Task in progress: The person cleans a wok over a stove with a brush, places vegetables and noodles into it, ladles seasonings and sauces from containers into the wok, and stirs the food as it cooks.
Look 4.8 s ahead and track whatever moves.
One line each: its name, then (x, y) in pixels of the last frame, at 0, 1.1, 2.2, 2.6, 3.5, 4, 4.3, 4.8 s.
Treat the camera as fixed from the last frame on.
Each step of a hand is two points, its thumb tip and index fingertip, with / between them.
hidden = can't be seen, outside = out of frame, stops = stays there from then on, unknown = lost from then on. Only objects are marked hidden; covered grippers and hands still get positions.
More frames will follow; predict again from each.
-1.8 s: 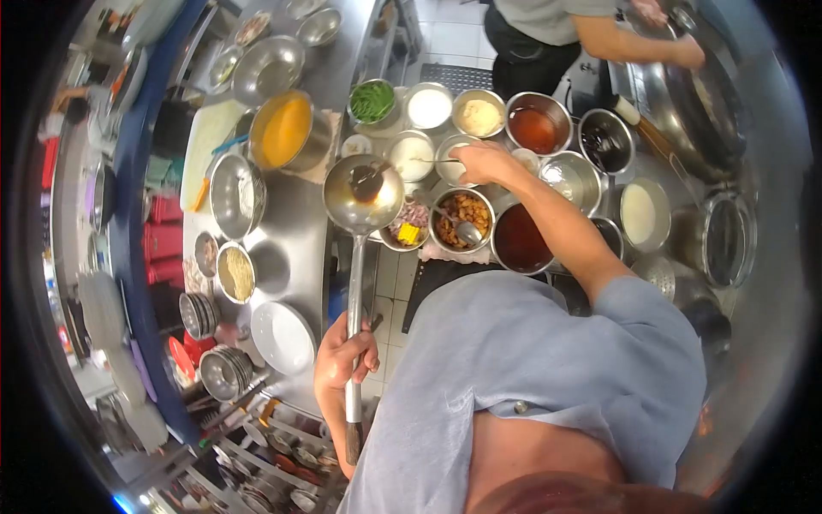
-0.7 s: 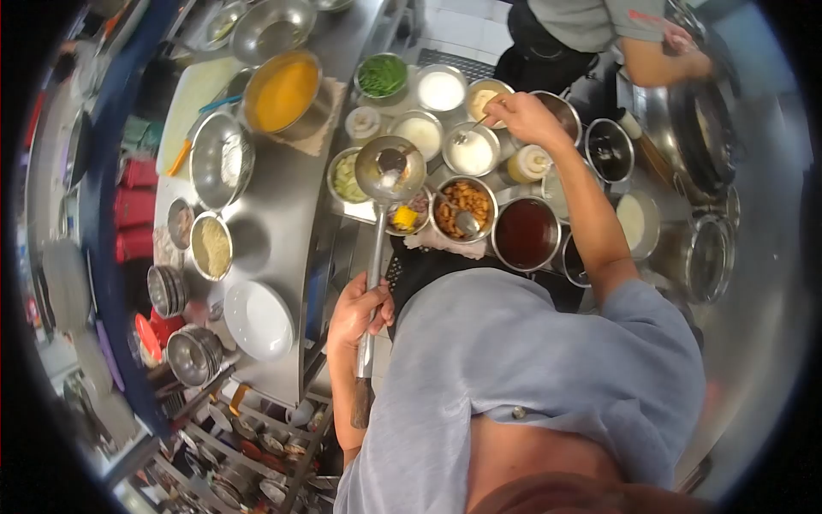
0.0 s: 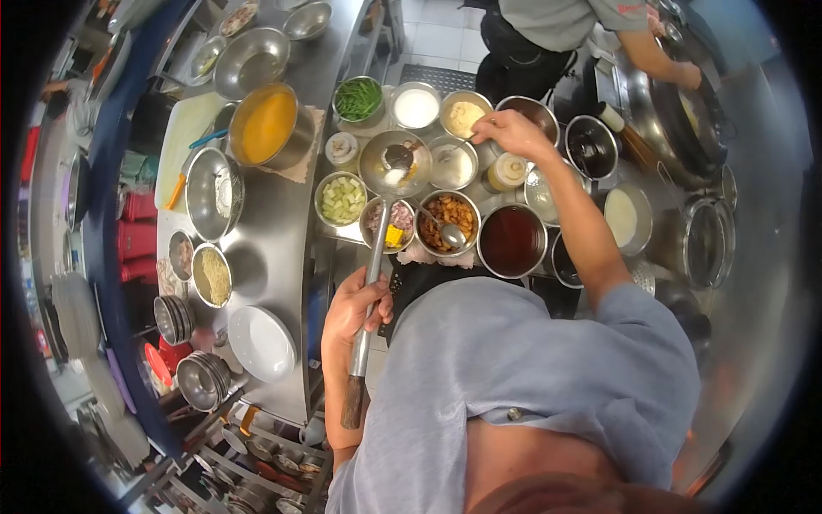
long steel wok ladle: (380, 239) (383, 223) (306, 312) (306, 286) (316, 272) (332, 289) (335, 286) (360, 256)
small metal spoon: (462, 143) (474, 112) hidden hidden hidden hidden hidden (475, 115)
squeeze bottle of dark sauce: (342, 150) (342, 150) (299, 118) (314, 97) (341, 146) stops
squeeze bottle of amber oil: (506, 172) (506, 172) hidden hidden hidden (510, 159) (426, 186) (453, 237)
left hand: (386, 284)/(386, 282) (394, 265)/(395, 265) (332, 334)/(334, 337) (328, 306)/(331, 309) (341, 322)/(342, 320) (357, 340)/(357, 335) (356, 333)/(357, 326) (378, 303)/(376, 297)
right hand: (481, 125)/(479, 129) (510, 92)/(504, 97) (296, 180)/(281, 183) (299, 158)/(290, 158) (454, 164)/(445, 117) (505, 181)/(514, 117) (409, 202)/(405, 156) (437, 217)/(431, 229)

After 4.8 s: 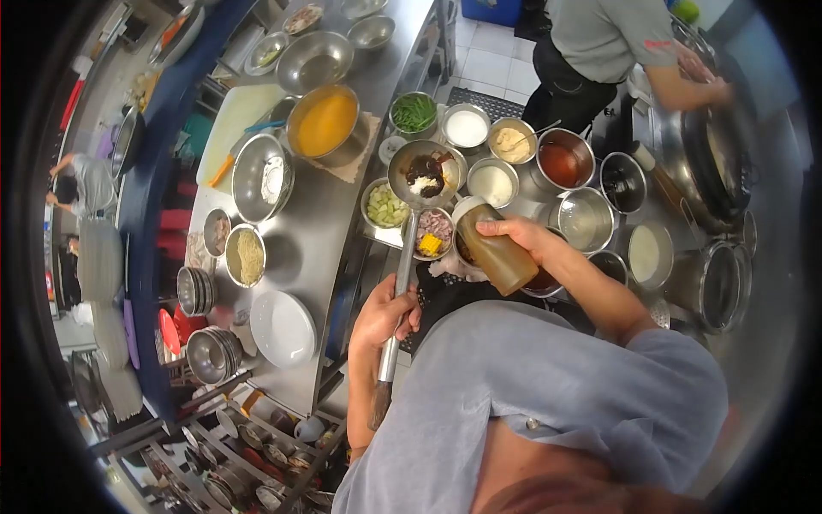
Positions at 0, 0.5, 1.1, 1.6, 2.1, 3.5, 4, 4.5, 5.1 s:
long steel wok ladle: (407, 251) (432, 227) (524, 291) (616, 425) (640, 468) (627, 486) (624, 471) hidden hidden
squeeze bottle of amber oil: (493, 245) (508, 240) (530, 217) (546, 201) stops
left hand: (418, 296)/(416, 291) (433, 280)/(432, 275) (486, 322)/(484, 320) outside unknown
right hand: (482, 225)/(473, 238) (502, 220)/(494, 219) (509, 340)/(501, 322) (560, 472)/(566, 470) (577, 455)/(586, 451) (592, 493)/(604, 487) (594, 484)/(608, 473) (504, 420)/(506, 407) (419, 365)/(421, 348)

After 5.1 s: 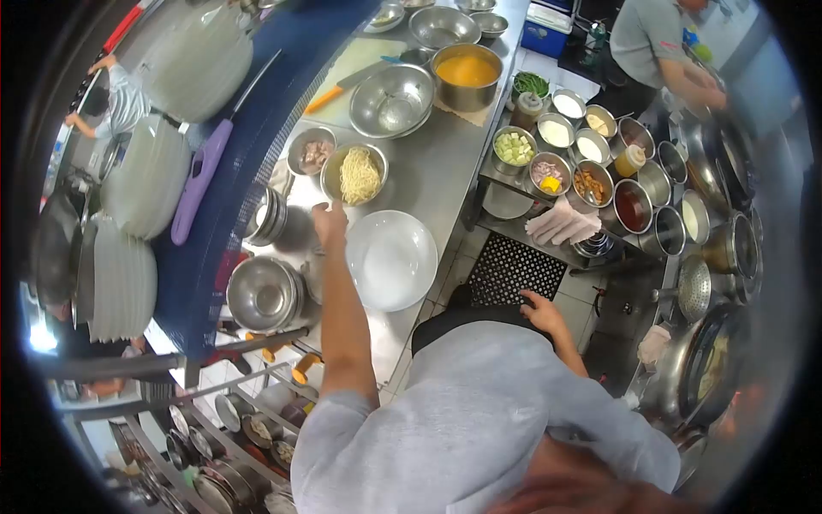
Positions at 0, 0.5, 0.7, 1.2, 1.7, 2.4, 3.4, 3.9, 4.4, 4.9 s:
long steel wok ladle: hidden hidden (726, 403) (726, 416) (718, 431) (730, 404) hidden hidden (691, 404) (701, 409)
small steel meat bowl: (311, 152) (372, 144) (401, 142) (479, 139) (752, 335) (767, 339) (659, 249) (603, 230) (328, 188) (308, 155)
left hand: (338, 209)/(334, 208) (350, 164)/(359, 158) (463, 124)/(472, 121) (523, 177)/(529, 179) (749, 332)/(766, 327) (762, 332)/(770, 319) (677, 287)/(681, 269) (605, 259)/(604, 241) (336, 212)/(331, 208) (343, 192)/(348, 199)
right hand: (529, 311)/(529, 295) (664, 350)/(678, 340) (683, 399)/(699, 402) (679, 424)/(682, 421) (691, 415)/(690, 412) (691, 410)/(692, 408) unknown

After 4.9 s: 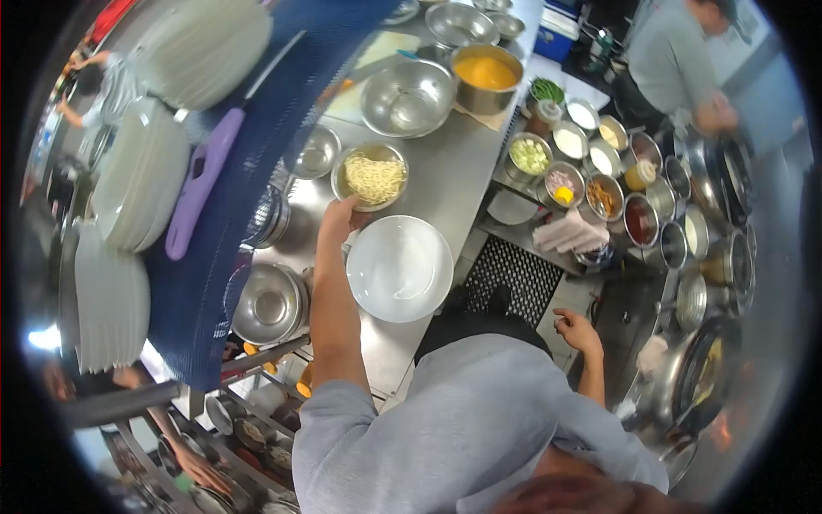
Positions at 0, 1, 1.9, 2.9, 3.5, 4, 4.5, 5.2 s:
long steel wok ladle: (696, 415) (706, 419) (708, 401) (696, 400) stops
steel noodle bowl: (370, 176) (733, 338) (746, 324) (524, 241) (271, 299) (271, 299) hidden hidden
yellow noodles: (372, 177) (718, 314) (704, 373) stops
piece of corn on the cob: (563, 195) (563, 195) (563, 195) (563, 195) (563, 195) (563, 195) (570, 188) (719, 425)
left hand: (352, 193)/(357, 200) (729, 346)/(737, 323) (738, 323)/(745, 306) (526, 276)/(520, 263) (463, 279)/(459, 268) (567, 251)/(560, 242) (569, 193)/(572, 180) (724, 414)/(745, 425)
right hand: (559, 324)/(558, 313) (682, 419)/(681, 416) (683, 416)/(681, 415) (620, 373)/(620, 359) (571, 254)/(581, 239) (582, 261)/(575, 265) (600, 357)/(597, 359) (550, 386)/(548, 386)

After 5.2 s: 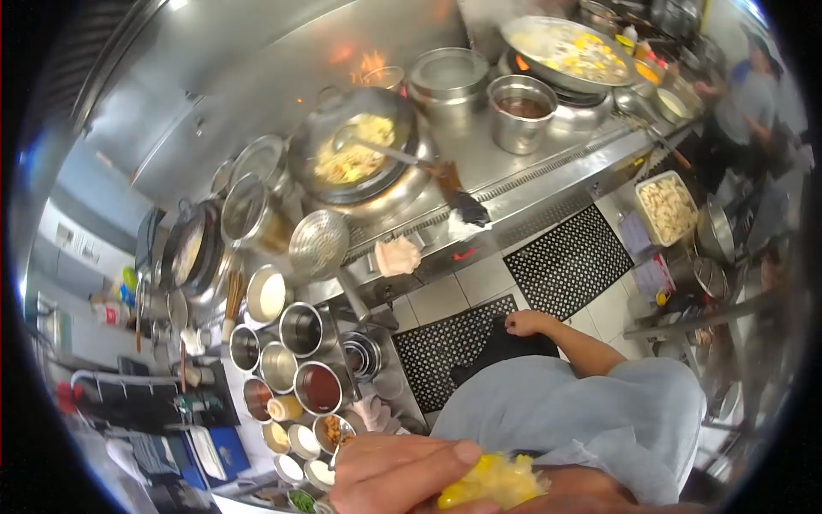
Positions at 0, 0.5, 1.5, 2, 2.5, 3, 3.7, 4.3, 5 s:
piece of corn on the cob: (492, 482) (609, 228) (558, 248) (538, 265) (541, 260) (540, 265) (543, 260) stops
left hand: outside/(472, 503) (606, 233)/(605, 197) (567, 251)/(565, 233) (552, 266)/(546, 253) (553, 264)/(544, 252) (550, 268)/(541, 257) (553, 264)/(546, 251) stops
right hand: (506, 333)/(506, 327) (551, 267)/(548, 270) (565, 231)/(557, 237) (549, 248)/(540, 259) (550, 250)/(547, 256) (546, 251)/(538, 265) (551, 241)/(544, 253) stops

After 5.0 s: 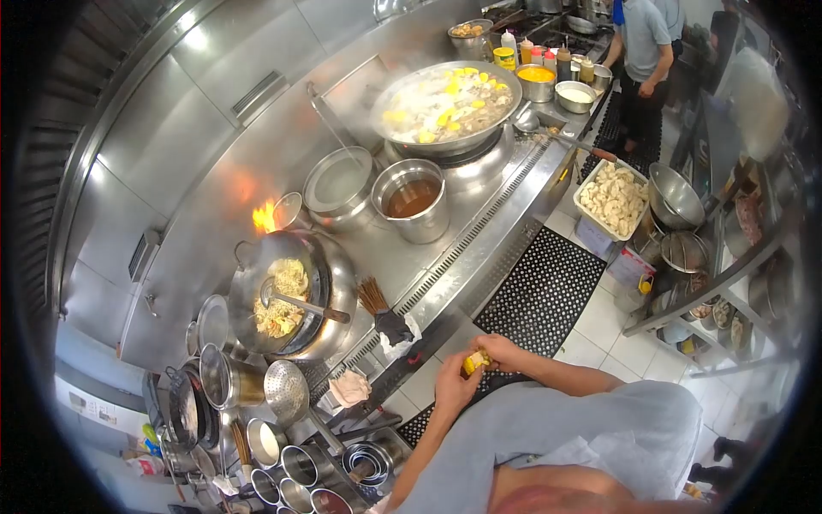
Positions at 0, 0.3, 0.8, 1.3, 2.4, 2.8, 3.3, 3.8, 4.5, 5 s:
piece of corn on the cob: (475, 362) (458, 370) (439, 381) (437, 387) (437, 384) (456, 370) (441, 370) (472, 331) (525, 305) (535, 296)
left hand: (480, 368)/(470, 356) (468, 375)/(458, 364) (448, 382)/(438, 376) (449, 388)/(437, 381) (444, 388)/(434, 377) (459, 374)/(445, 364) (446, 373)/(436, 365) (476, 331)/(469, 327) (530, 308)/(528, 309) (550, 300)/(539, 299)
right hand: (473, 344)/(470, 354) (510, 351)/(515, 358) (535, 346)/(527, 339) (453, 390)/(404, 380) (578, 382)/(578, 377) (568, 356)/(566, 357) (556, 355)/(561, 353) (572, 221)/(570, 226) (566, 179)/(564, 180) (567, 183)/(564, 184)

